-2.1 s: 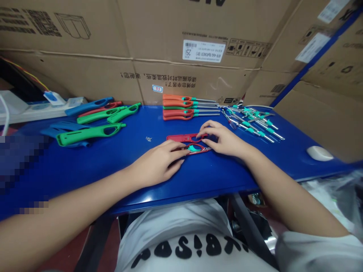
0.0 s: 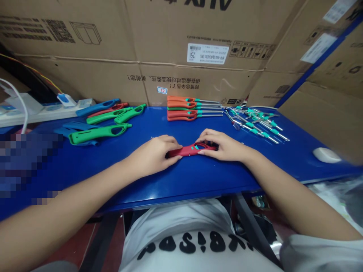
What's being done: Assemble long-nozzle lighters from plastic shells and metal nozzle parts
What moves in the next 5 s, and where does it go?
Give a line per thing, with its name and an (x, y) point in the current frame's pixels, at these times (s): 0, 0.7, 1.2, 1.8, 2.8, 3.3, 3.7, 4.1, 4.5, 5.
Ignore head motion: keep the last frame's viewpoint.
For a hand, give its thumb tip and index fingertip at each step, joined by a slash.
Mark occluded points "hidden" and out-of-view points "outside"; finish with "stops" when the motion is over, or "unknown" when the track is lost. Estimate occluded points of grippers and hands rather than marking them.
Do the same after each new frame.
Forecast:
red lighter body with metal nozzle: (191, 153) (191, 152) (192, 147) (193, 146) (189, 142) (191, 145) (191, 145) (187, 137) (191, 145) (190, 147)
red shell cover half: (187, 150) (187, 151) (187, 146) (189, 145) (185, 141) (187, 144) (187, 144) (183, 137) (186, 144) (185, 147)
left hand: (181, 156)/(183, 152) (178, 156)/(181, 152) (183, 151)/(181, 147) (185, 150)/(186, 145) (184, 145)/(184, 145) (186, 151)/(188, 142) (184, 150)/(187, 145) (179, 143)/(180, 141) (183, 150)/(186, 149) (184, 152)/(187, 149)
right hand: (200, 154)/(194, 145) (200, 155)/(193, 146) (199, 151)/(198, 149) (198, 149)/(199, 145) (199, 145)/(193, 138) (200, 144)/(196, 141) (198, 147)/(198, 143) (215, 135)/(212, 130) (203, 146)/(197, 140) (201, 148)/(202, 146)

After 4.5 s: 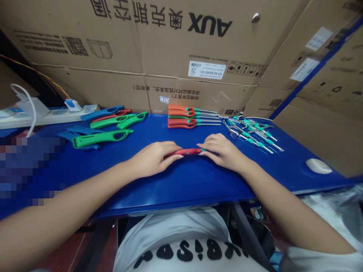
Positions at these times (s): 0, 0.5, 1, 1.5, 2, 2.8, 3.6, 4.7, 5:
red lighter body with metal nozzle: (190, 152) (189, 154) (190, 155) (197, 156) (195, 157) (191, 159) (191, 158) (195, 158) (195, 158)
red shell cover half: (185, 151) (184, 154) (185, 156) (190, 157) stops
small dark-handled screwdriver: (230, 129) (230, 129) (230, 129) (231, 128) (238, 114) (165, 131) (167, 129) (183, 126) (189, 119)
left hand: (182, 156)/(184, 155) (183, 159)/(185, 156) (184, 163)/(188, 153) (176, 162)/(183, 153) (177, 164)/(183, 158) (176, 165)/(187, 159) (176, 165)/(187, 159) (169, 140)/(173, 140) (169, 135)/(172, 132)
right hand: (201, 153)/(196, 148) (200, 155)/(200, 154) (201, 156)/(201, 156) (229, 133)/(235, 134) (236, 117)/(242, 117) (168, 132)/(169, 132) (170, 130)/(170, 130) (192, 116)/(192, 121) (201, 107)/(201, 113)

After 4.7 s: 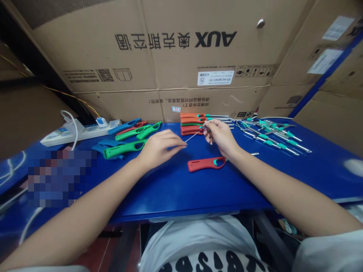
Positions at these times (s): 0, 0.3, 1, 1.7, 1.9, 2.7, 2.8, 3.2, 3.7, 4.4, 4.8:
small dark-handled screwdriver: (197, 133) (203, 126) (203, 131) (205, 130) (205, 131) (202, 130) (202, 133) (200, 137) (197, 141) (193, 144) (194, 144)
tiny metal screw: (185, 142) (187, 136) (187, 147) (188, 149) (188, 149) (190, 152) (191, 155) (193, 159) (192, 163) stops
left hand: (185, 147)/(188, 146) (185, 142)/(188, 139) (189, 149)/(191, 134) (190, 151)/(192, 136) (189, 151)/(191, 136) (196, 153)/(192, 137) (197, 156)/(194, 139) (198, 160)/(196, 145) (197, 174)/(199, 158) (195, 171)/(197, 163) (195, 171)/(197, 163)
right hand: (205, 123)/(205, 127) (214, 113)/(214, 119) (210, 115)/(211, 122) (208, 118)/(209, 124) (208, 119)/(208, 124) (200, 125)/(198, 110) (197, 130)/(196, 116) (193, 136)/(191, 120) (192, 139)/(187, 125) (192, 141)/(182, 129) (190, 141)/(183, 133)

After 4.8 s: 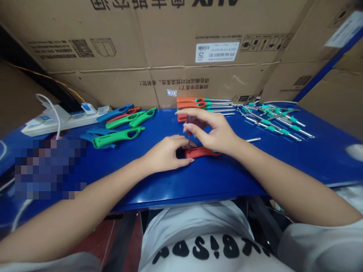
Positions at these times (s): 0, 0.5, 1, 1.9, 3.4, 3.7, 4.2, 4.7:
red lighter body with metal nozzle: (204, 152) (205, 152) (205, 152) (204, 153) (200, 153) (198, 152) (210, 154) (199, 147)
small dark-handled screwdriver: (189, 130) (194, 137) (189, 133) (192, 134) (188, 137) (191, 142) (192, 139) (188, 135)
right hand: (186, 127)/(178, 118) (187, 130)/(182, 122) (189, 126)/(177, 117) (185, 133)/(179, 124) (185, 132)/(176, 127) (187, 133)/(175, 127) (185, 134)/(178, 136) (182, 127)/(179, 129)

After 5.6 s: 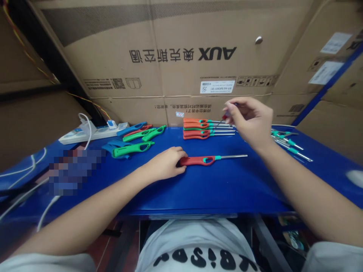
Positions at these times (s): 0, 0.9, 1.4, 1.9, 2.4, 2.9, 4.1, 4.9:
red lighter body with metal nozzle: (204, 160) (201, 123) stops
red shell cover half: (197, 161) (195, 123) stops
small dark-handled screwdriver: (227, 117) (254, 129) (245, 135) (245, 136) (244, 133) (244, 134) (245, 138) (245, 138)
green shell half: (154, 134) (154, 134) (154, 134) (154, 134) (155, 131) hidden (203, 159) (210, 173)
green shell half: hidden hidden hidden hidden (155, 133) hidden (206, 155) (206, 158)
left hand: (185, 167)/(188, 161) (189, 131)/(190, 131) (190, 131)/(189, 129) (186, 126)/(184, 122) (154, 139)/(151, 137) unknown
right hand: (227, 108)/(225, 108) (252, 128)/(248, 128) (244, 140)/(241, 138) (242, 139)/(240, 138) (240, 133)/(237, 133) (236, 134)/(233, 133) (215, 153)/(220, 154) (221, 154)/(232, 158)

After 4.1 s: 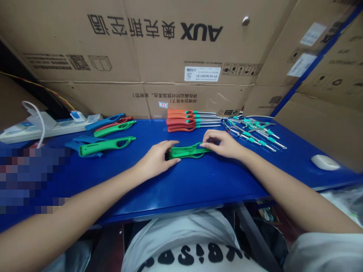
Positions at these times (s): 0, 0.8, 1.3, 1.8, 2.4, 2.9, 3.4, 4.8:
green shell half: (188, 153) (195, 167) (195, 163) (193, 161) stops
metal nozzle with teal collar and wire: hidden hidden (252, 135) (250, 117) (219, 135) (207, 147) (206, 147) (217, 160)
left hand: (180, 159)/(181, 144) (189, 173)/(185, 162) (188, 170)/(185, 162) (183, 165)/(182, 160) (180, 151)/(181, 134) (181, 154)/(183, 143) (181, 151)/(182, 143) (191, 157)/(193, 157)
right hand: (201, 146)/(205, 147) (207, 146)/(217, 150) (240, 134)/(247, 135) (245, 116)/(250, 121) (221, 130)/(220, 137) (210, 150)/(209, 149) (211, 151)/(208, 150) (226, 160)/(220, 162)

